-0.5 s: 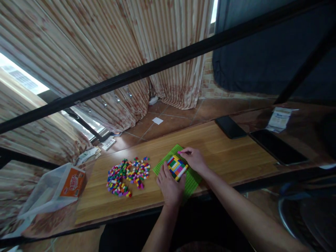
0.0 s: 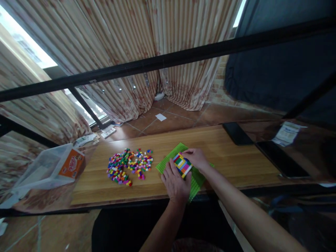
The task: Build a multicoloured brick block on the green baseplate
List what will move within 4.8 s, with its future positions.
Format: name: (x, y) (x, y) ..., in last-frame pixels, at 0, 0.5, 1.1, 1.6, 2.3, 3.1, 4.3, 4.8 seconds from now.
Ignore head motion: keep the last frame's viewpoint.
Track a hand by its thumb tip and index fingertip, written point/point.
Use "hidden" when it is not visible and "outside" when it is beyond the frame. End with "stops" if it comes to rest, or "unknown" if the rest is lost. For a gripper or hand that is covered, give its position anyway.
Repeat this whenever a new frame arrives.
left hand: (188, 172)/(171, 159) (188, 172)/(171, 159) (189, 175)/(172, 160) (125, 192)/(116, 183) (101, 179)/(98, 176) (101, 179)/(99, 176) (102, 176)/(100, 173) (101, 176)/(99, 174)
right hand: (181, 154)/(181, 155) (179, 153)/(181, 155) (180, 154)/(182, 156) (188, 160)/(191, 154) (142, 193)/(140, 187) (130, 176)/(132, 175) (188, 155)/(185, 155) (186, 155)/(183, 156)

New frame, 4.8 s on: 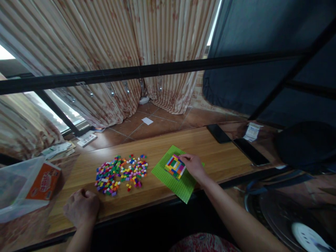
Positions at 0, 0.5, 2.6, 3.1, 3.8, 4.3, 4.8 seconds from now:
right hand: (180, 157)/(177, 158) (177, 156)/(178, 159) (147, 228)/(132, 226) (140, 189)/(142, 188) (177, 167)/(174, 167) (184, 159)/(182, 161) (181, 161)/(181, 162)

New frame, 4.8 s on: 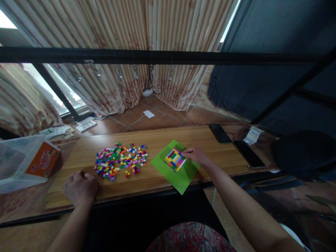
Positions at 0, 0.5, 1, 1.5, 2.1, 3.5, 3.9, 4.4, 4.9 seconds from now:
right hand: (181, 155)/(181, 156) (181, 153)/(180, 156) (182, 154)/(182, 157) (144, 173)/(141, 173) (142, 173)/(140, 176) (185, 156)/(183, 156) (185, 155)/(182, 153) (182, 156)/(184, 156) (185, 153)/(184, 155)

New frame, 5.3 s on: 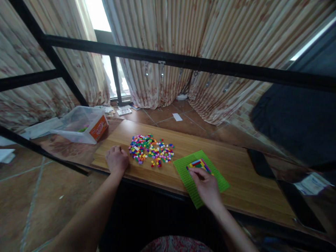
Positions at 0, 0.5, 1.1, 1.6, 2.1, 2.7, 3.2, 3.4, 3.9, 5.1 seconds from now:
small lilac brick: hidden hidden hidden hidden hidden hidden (182, 175) (196, 176) (195, 165) hidden
right hand: (193, 172)/(189, 171) (153, 166)/(150, 168) (167, 161)/(164, 161) (164, 160)/(161, 160) (160, 157)/(156, 158) (154, 157)/(153, 157) (183, 177)/(178, 173) (197, 177)/(193, 172) (198, 166)/(193, 166) (192, 163)/(190, 163)

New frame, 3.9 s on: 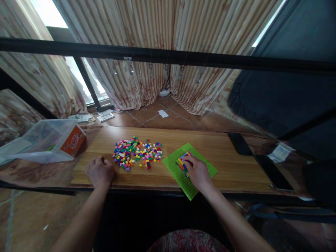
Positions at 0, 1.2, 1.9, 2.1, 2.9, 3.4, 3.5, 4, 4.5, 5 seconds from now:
right hand: (185, 161)/(180, 162) (180, 158)/(178, 159) (181, 158)/(179, 162) (181, 158)/(179, 162) (180, 161)/(180, 163) (181, 162)/(180, 164) (180, 160)/(179, 161) (167, 191)/(164, 194) (152, 173)/(148, 174) (146, 169)/(145, 171)

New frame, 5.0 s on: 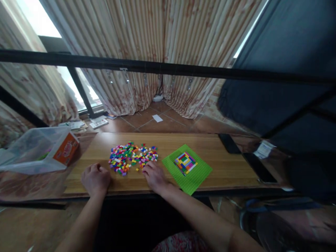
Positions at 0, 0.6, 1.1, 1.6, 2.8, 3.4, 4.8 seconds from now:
right hand: (142, 173)/(141, 175) (198, 159)/(197, 161) (195, 161)/(195, 163) (196, 161)/(196, 163) (196, 161)/(196, 162) (194, 162)/(194, 164) (178, 160)/(182, 151)

